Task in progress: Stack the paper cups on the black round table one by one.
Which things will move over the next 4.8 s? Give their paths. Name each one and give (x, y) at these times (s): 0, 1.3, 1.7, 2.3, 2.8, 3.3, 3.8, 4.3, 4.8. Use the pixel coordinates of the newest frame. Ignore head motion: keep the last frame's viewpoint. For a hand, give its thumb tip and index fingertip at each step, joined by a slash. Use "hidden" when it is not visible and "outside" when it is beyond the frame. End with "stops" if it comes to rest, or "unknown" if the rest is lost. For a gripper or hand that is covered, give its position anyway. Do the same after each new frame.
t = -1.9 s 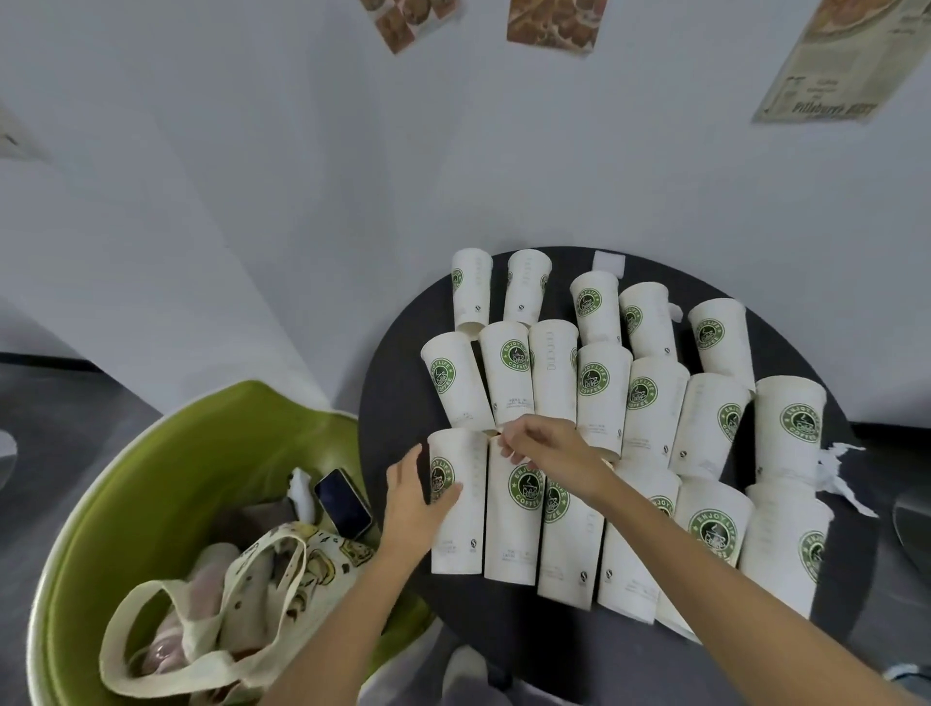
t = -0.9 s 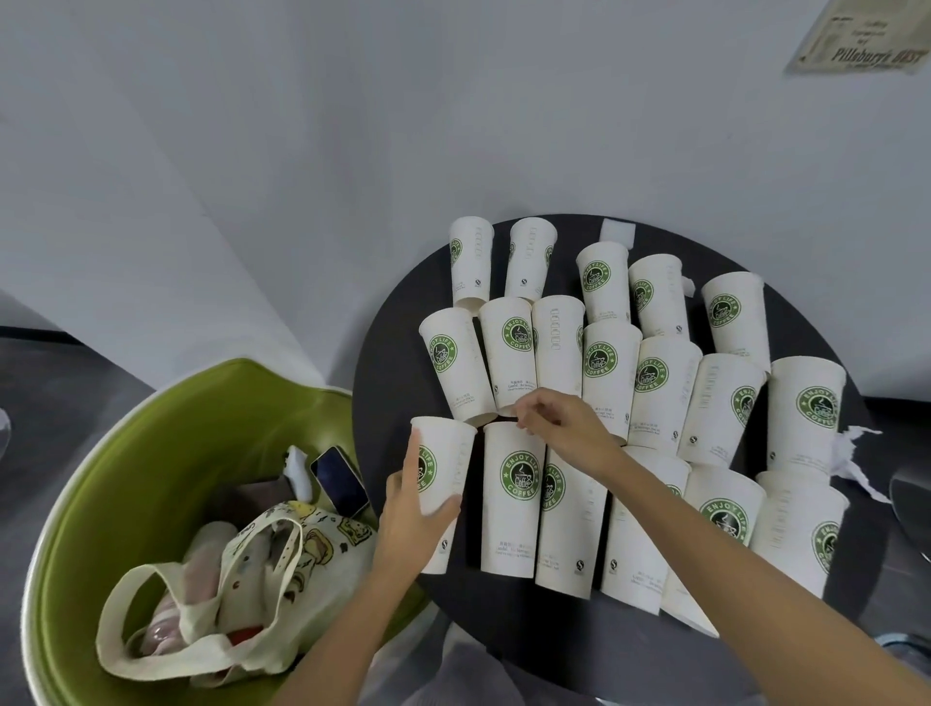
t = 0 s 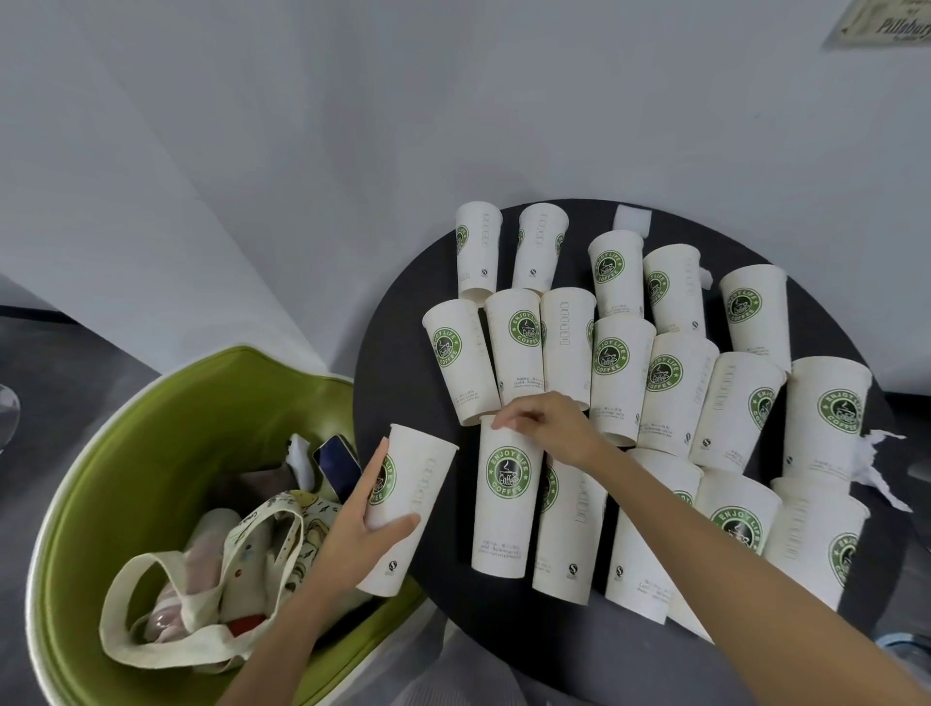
white paper cup with green logo: (403, 508) (454, 489) (461, 500) (462, 506) (449, 509) (433, 501) (466, 506) (489, 513) (514, 524)
white paper cup with green logo: (506, 496) (499, 417) (504, 428) (505, 433) (492, 438) (484, 436) hidden hidden hidden
white paper cup with green logo: (570, 527) (570, 527) (570, 527) (570, 527) (574, 528) (607, 436) (568, 435) (565, 455) (595, 458)
left hand: (414, 523)/(389, 446) (480, 515)/(460, 409) (500, 511)/(473, 416) (487, 511)/(464, 429) (473, 512)/(446, 431) (456, 513)/(441, 428) (486, 522)/(484, 432) (515, 529)/(508, 435) (538, 538)/(530, 445)
right hand: (508, 422)/(492, 427) (505, 404)/(486, 398) (509, 417)/(488, 412) (558, 436)/(546, 428) (556, 443)/(544, 449) (658, 360)/(644, 351) (611, 382)/(597, 371) (562, 429)/(543, 425) (632, 433)/(611, 420)

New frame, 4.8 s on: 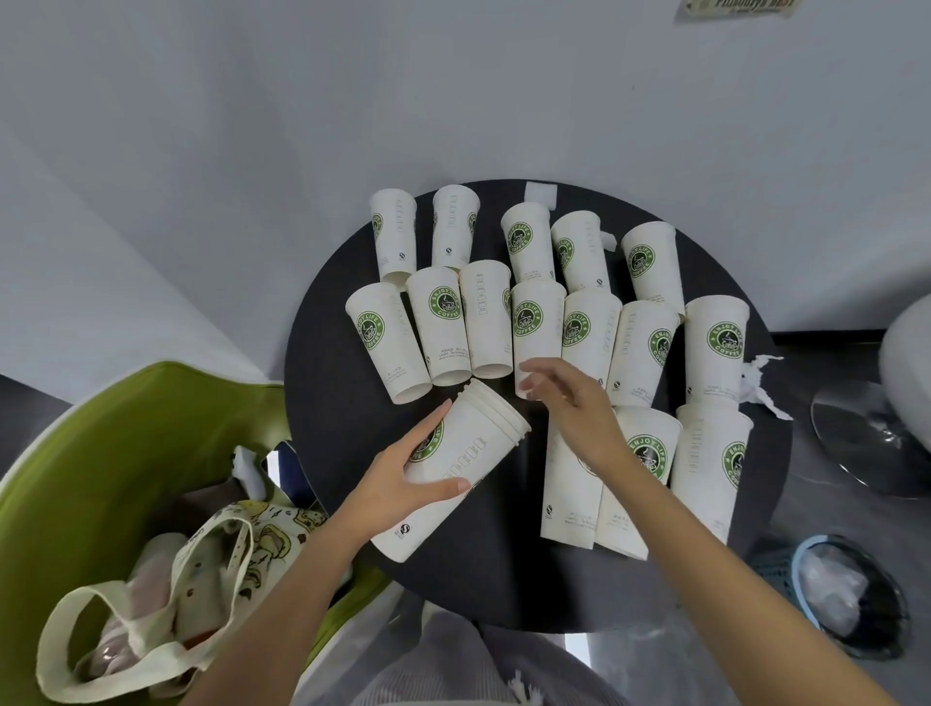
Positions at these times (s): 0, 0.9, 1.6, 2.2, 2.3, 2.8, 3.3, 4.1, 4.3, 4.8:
white paper cup with green logo: (441, 477) (451, 476) (412, 484) (426, 479) (427, 476) (430, 474) (444, 475) (472, 479) stops
white paper cup with green logo: (502, 403) (515, 399) (475, 410) hidden hidden hidden hidden hidden hidden hidden
white paper cup with green logo: (575, 480) (579, 479) (584, 395) (519, 391) (514, 393) (496, 395) (514, 397) (546, 396) stops
white paper cup with green logo: (637, 480) (637, 480) (637, 480) (637, 480) (637, 480) (637, 480) (637, 480) (630, 477) (627, 486) (653, 424)
left hand: (465, 487)/(451, 406) (475, 481)/(455, 404) (433, 492)/(419, 414) (450, 490)/(441, 407) (449, 487)/(440, 403) (456, 484)/(444, 402) (465, 485)/(454, 405) (496, 485)/(480, 407) stops
right hand: (537, 379)/(517, 369) (562, 407)/(554, 415) (624, 328)/(614, 323) (550, 344)/(537, 339) (537, 351)/(524, 346) (497, 383)/(477, 382) (546, 380)/(527, 371) (619, 407)/(612, 415) (617, 414)/(608, 421) (665, 345)/(660, 347)

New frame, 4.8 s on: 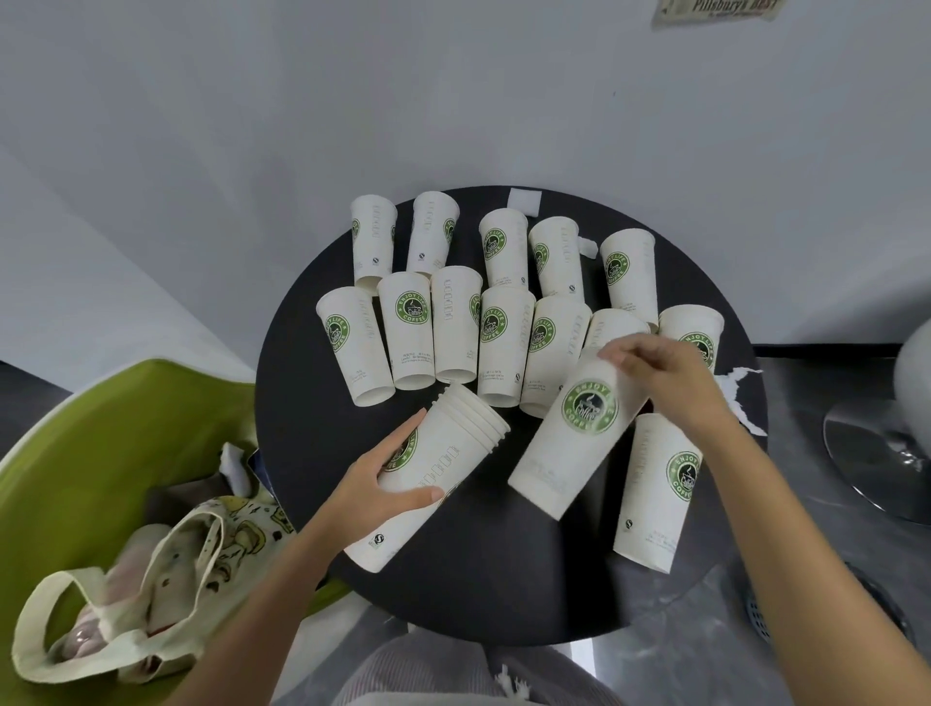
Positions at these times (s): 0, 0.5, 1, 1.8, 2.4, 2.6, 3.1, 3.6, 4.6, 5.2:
white paper cup with green logo: (415, 488) (412, 483) (420, 473) (428, 479) (443, 478) (445, 477) (446, 474) (424, 471) (398, 482) (305, 457)
white paper cup with green logo: (579, 434) (547, 364) (500, 387) (507, 398) (527, 399) (529, 399) (530, 397) (512, 394) hidden hidden
white paper cup with green logo: (659, 491) (659, 491) (659, 491) (659, 491) (666, 497) (670, 499) (644, 508) (623, 367) (455, 376) (337, 341)
left hand: (439, 495)/(426, 413) (441, 497)/(433, 412) (445, 486)/(442, 402) (451, 489)/(444, 409) (465, 488)/(462, 408) (467, 488)/(465, 408) (468, 486)/(467, 405) (448, 485)/(448, 402) (424, 485)/(410, 405) (323, 449)/(294, 388)
right hand: (609, 354)/(600, 355) (612, 312)/(596, 304) (511, 368)/(494, 366) (581, 386)/(560, 382) (665, 414)/(650, 411) (669, 420)/(652, 418) (656, 426)/(642, 429) (700, 320)/(692, 308) (462, 367)/(441, 366) (380, 307)/(364, 310)

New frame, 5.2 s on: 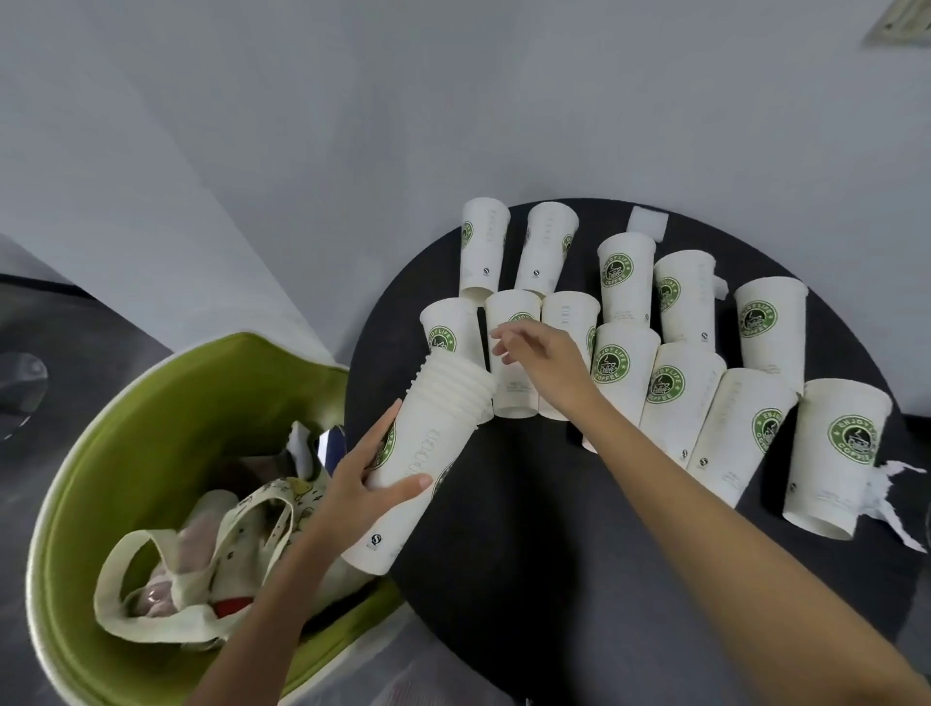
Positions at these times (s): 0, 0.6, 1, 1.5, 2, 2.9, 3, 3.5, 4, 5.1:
white paper cup with green logo: (407, 486) (365, 437) (356, 430) (349, 428) (367, 443) (393, 444) (393, 444) (389, 458) (384, 445) (371, 446)
white paper cup with green logo: (461, 370) (412, 329) (400, 326) (395, 326) hidden hidden hidden hidden hidden hidden
white paper cup with green logo: (455, 338) (455, 338) (454, 362) (456, 325) (463, 286) (451, 331) (450, 333) (442, 344) stops
white paper cup with green logo: (514, 354) (514, 354) (514, 354) (514, 354) (514, 354) (514, 354) (514, 354) (514, 354) (514, 354) (516, 273)
left hand: (427, 482)/(403, 408) (389, 431)/(363, 369) (383, 425)/(354, 365) (373, 427)/(352, 363) (390, 445)/(371, 378) (427, 439)/(400, 364) (436, 431)/(401, 352) (435, 425)/(405, 346) (432, 410)/(402, 345) (417, 418)/(393, 348)
right hand: (508, 337)/(489, 338) (437, 286)/(429, 286) (426, 300)/(418, 306) (456, 256)/(441, 262) (507, 222)/(488, 216) (448, 316)/(431, 312) (447, 319)/(429, 313) (441, 325)/(420, 324) (503, 283)/(491, 284) (552, 207)/(533, 203)

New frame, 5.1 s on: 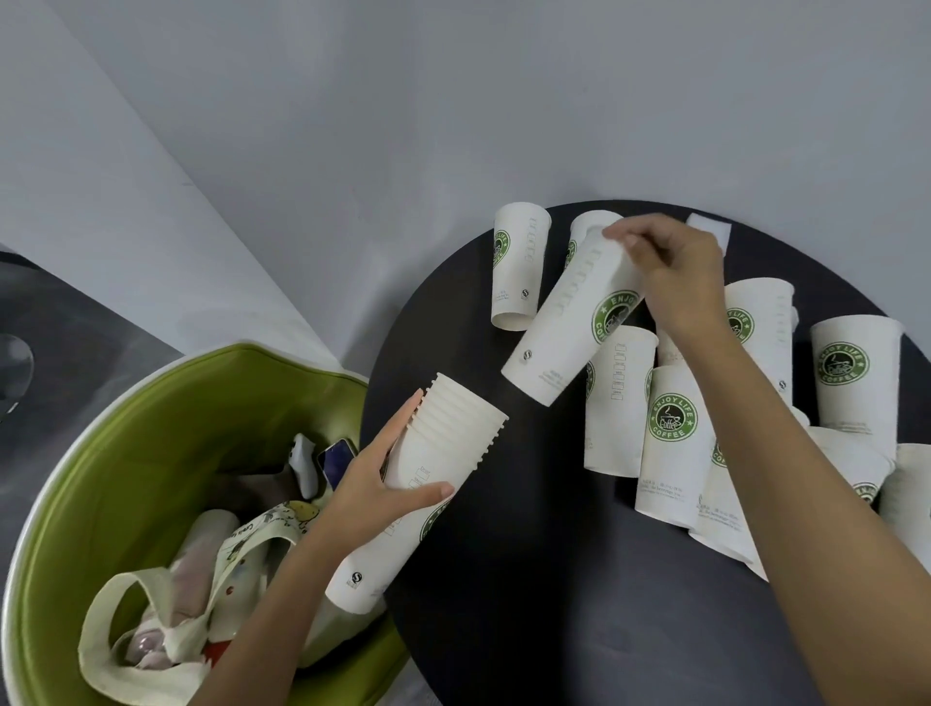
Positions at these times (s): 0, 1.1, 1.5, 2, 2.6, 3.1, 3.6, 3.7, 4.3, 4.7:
white paper cup with green logo: (396, 523) (449, 524) (460, 518) (463, 502) (452, 499) (439, 513) (458, 529) (459, 531) (473, 541) (477, 533)
white paper cup with green logo: (576, 316) (546, 391) (557, 386) (556, 372) (545, 373) (541, 393) hidden hidden hidden hidden
white paper cup with green logo: (618, 400) (618, 400) (618, 400) (622, 399) (621, 399) (653, 365) (620, 363) (608, 376) (599, 412) (596, 402)
left hand: (450, 489)/(421, 396) (514, 492)/(483, 390) (524, 491)/(492, 388) (521, 474)/(493, 379) (508, 470)/(481, 378) (499, 491)/(477, 393) (521, 511)/(500, 405) (522, 512)/(501, 403) (543, 520)/(521, 410) (544, 509)/(520, 404)
right hand: (629, 238)/(605, 232) (531, 380)/(507, 373) (616, 329)/(595, 328) (616, 322)/(605, 327) (612, 327)/(598, 332) (686, 284)/(673, 279) (653, 310)/(640, 302) (631, 325)/(617, 318) (587, 400)/(562, 395) (653, 367)/(630, 363)

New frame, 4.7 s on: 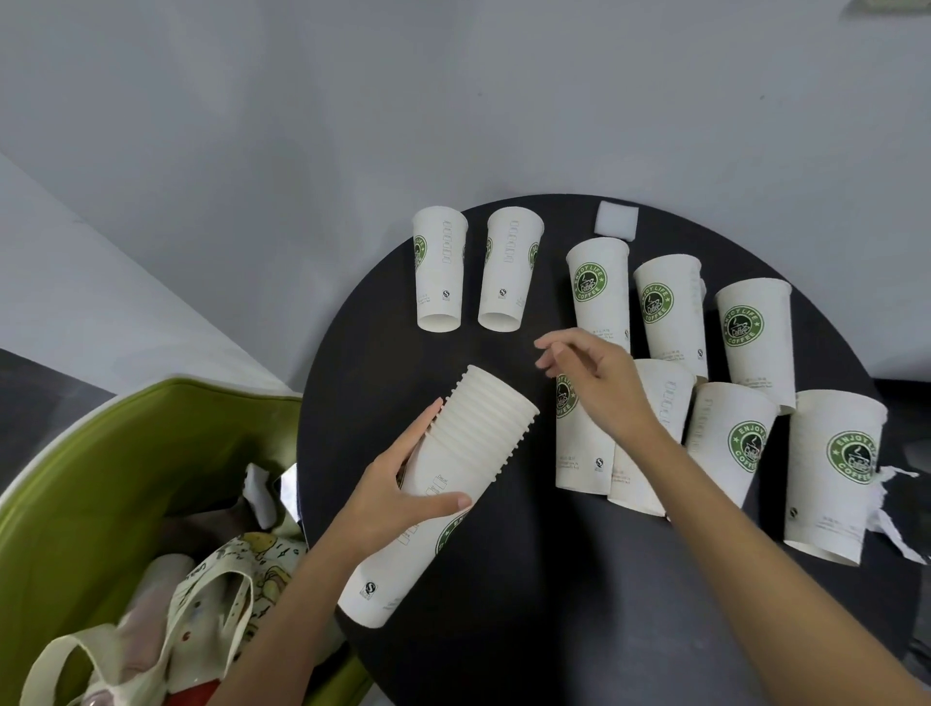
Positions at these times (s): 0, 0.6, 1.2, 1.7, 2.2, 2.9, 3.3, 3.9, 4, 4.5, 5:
white paper cup with green logo: (406, 533) (415, 519) (407, 521) (390, 529) (393, 550) (389, 568) (392, 571) (439, 569) (450, 566) (476, 546) (480, 544)
white paper cup with green logo: (503, 389) (517, 370) (509, 374) (495, 389) hidden hidden hidden hidden hidden hidden hidden
white paper cup with green logo: (585, 426) (586, 415) (577, 427) (595, 390) (571, 346) (509, 428) (509, 444) (568, 423) (575, 418) (594, 393) (594, 392)
left hand: (470, 499)/(440, 401) (473, 485)/(448, 393) (466, 488)/(441, 396) (451, 497)/(427, 400) (458, 522)/(438, 418) (458, 541)/(436, 428) (461, 547)/(443, 432) (511, 538)/(480, 428) (519, 532)/(487, 426) (536, 512)/(504, 411) (535, 509)/(506, 412)
right hand: (558, 349)/(536, 348) (578, 338)/(568, 346) (577, 352)/(562, 360) (637, 311)/(617, 310) (646, 286)/(623, 277) (511, 391)/(486, 392) (513, 410)/(487, 406) (655, 352)/(636, 356) (671, 349)/(651, 353) (658, 355)/(644, 363) (649, 371)/(639, 378)

